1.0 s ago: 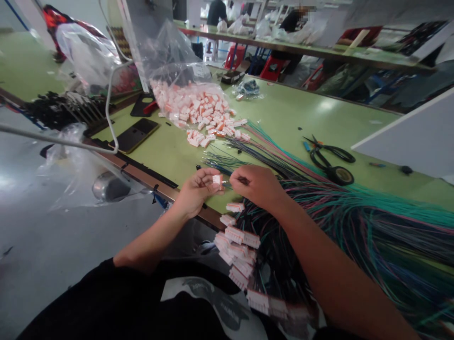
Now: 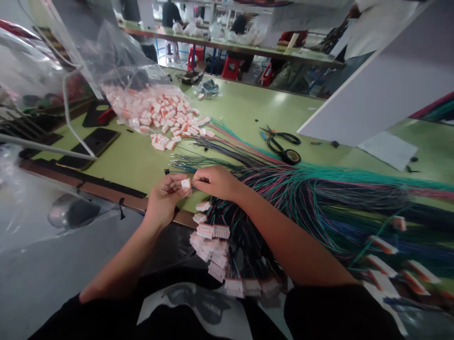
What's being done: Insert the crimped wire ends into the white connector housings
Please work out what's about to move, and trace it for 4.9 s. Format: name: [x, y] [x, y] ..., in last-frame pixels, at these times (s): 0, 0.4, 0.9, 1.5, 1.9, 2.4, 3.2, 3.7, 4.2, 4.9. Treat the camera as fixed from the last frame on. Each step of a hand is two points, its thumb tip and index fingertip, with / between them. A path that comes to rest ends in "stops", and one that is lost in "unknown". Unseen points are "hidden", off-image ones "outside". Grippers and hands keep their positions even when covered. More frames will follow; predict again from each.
thin gray crimped wire: hidden hidden hidden [241, 153] [196, 171] [196, 177] [194, 179] stops
right hand: [194, 182]/[196, 189] [249, 161]/[247, 165] [239, 167]/[242, 172] [241, 157]/[238, 160] [199, 171]/[196, 172] [201, 174]/[202, 178] [197, 177]/[199, 181] [200, 178]/[200, 181] [200, 176]/[200, 184] [195, 178]/[197, 181]

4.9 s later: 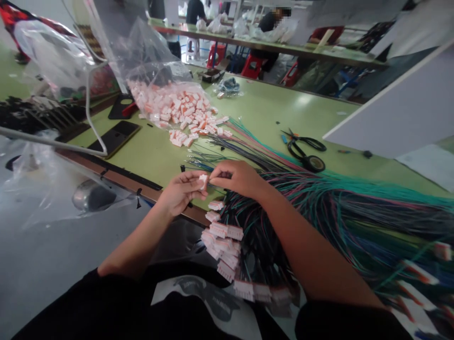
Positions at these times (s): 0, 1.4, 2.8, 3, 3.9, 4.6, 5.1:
thin crimped wire: hidden [260, 146] [214, 178] [213, 178] hidden hidden hidden
thin pink crimped wire: hidden hidden hidden hidden hidden [287, 153] [257, 143]
right hand: [213, 176]/[213, 180] [262, 146]/[259, 141] [222, 177]/[223, 183] [219, 177]/[220, 183] [268, 148]/[263, 151] [291, 152]/[287, 152] [258, 148]/[254, 146]

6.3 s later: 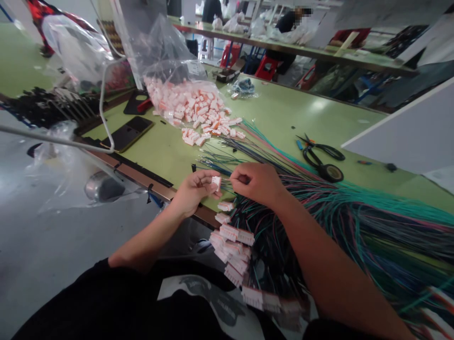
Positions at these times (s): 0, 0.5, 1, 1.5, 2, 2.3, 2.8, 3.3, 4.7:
thin teal crimped wire: hidden hidden hidden [310, 156] [271, 160] [240, 163] [235, 174] [229, 177] [223, 181]
right hand: [235, 180]/[235, 184] [225, 182]/[225, 188] [311, 165]/[304, 162] [314, 158]/[315, 154] unknown

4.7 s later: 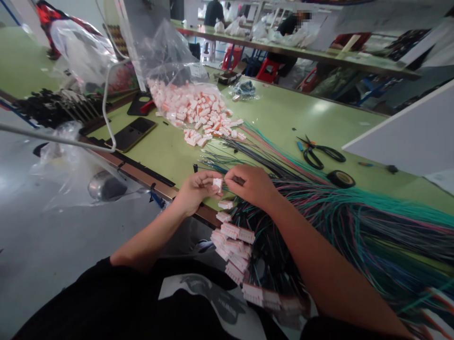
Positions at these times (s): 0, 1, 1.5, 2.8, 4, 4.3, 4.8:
white and orange connector housing: [218, 183] [244, 139] [252, 138] [288, 143] [271, 136] [271, 136] [277, 138]
black tape roll: [342, 178] [342, 178] [342, 178] [342, 178] [297, 157] [272, 161] [272, 161]
left hand: [223, 188]/[220, 178] [247, 156]/[247, 162] [258, 156]/[255, 169] [269, 160]/[268, 160] [259, 156]/[258, 154] [258, 156]/[258, 154] [261, 162]/[263, 159]
right hand: [229, 180]/[228, 186] [245, 164]/[244, 174] [256, 169]/[252, 171] [278, 143]/[288, 149] [304, 160]/[297, 161] [274, 159]/[270, 166] [275, 158]/[272, 164]

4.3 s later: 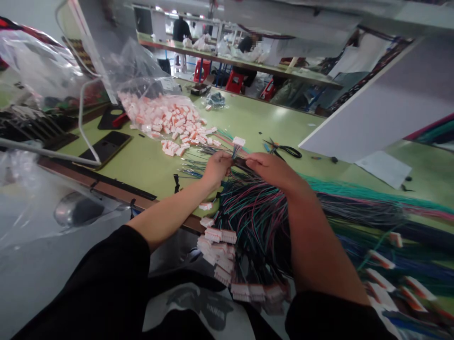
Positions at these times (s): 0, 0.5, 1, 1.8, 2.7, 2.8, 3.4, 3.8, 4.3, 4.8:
white and orange connector housing: [239, 142] [245, 143] [250, 144] [247, 140] [245, 144] [245, 144] [232, 142] [224, 141] [238, 203] [243, 222]
black tape roll: [243, 163] [243, 163] [245, 164] [228, 148] [235, 160] [236, 161] [218, 164] [281, 157] [286, 164] [291, 171]
right hand: [245, 161]/[242, 168] [245, 161]/[244, 166] [245, 162]/[244, 166] [237, 157]/[233, 151] [235, 162]/[228, 159] [235, 162]/[228, 161] [221, 170]/[217, 174] [279, 151]/[277, 147] [288, 164]/[293, 158] [215, 173]/[213, 175]

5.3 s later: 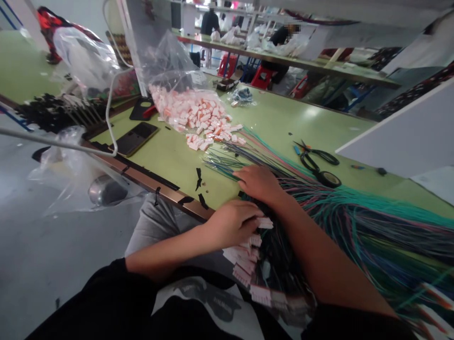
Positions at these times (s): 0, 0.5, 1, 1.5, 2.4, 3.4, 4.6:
white and orange connector housing: [263, 223] [249, 211] stops
white and orange connector housing: hidden hidden hidden [186, 158] [211, 177] [213, 176] [214, 182]
thin green crimped wire: hidden [223, 181] [223, 181] [218, 179] [224, 181] [222, 183] [230, 190]
left hand: [257, 219]/[265, 220] [205, 187]/[211, 187] [194, 148]/[196, 135] [187, 159]/[190, 160] [214, 174]/[202, 152] [216, 176]/[215, 170] [219, 182]/[218, 179]
right hand: [241, 180]/[234, 176] [236, 183]/[237, 185] [235, 182]/[230, 182] [223, 183]/[215, 178] [227, 180]/[226, 186] [226, 184]/[225, 189] [246, 170]/[242, 173]

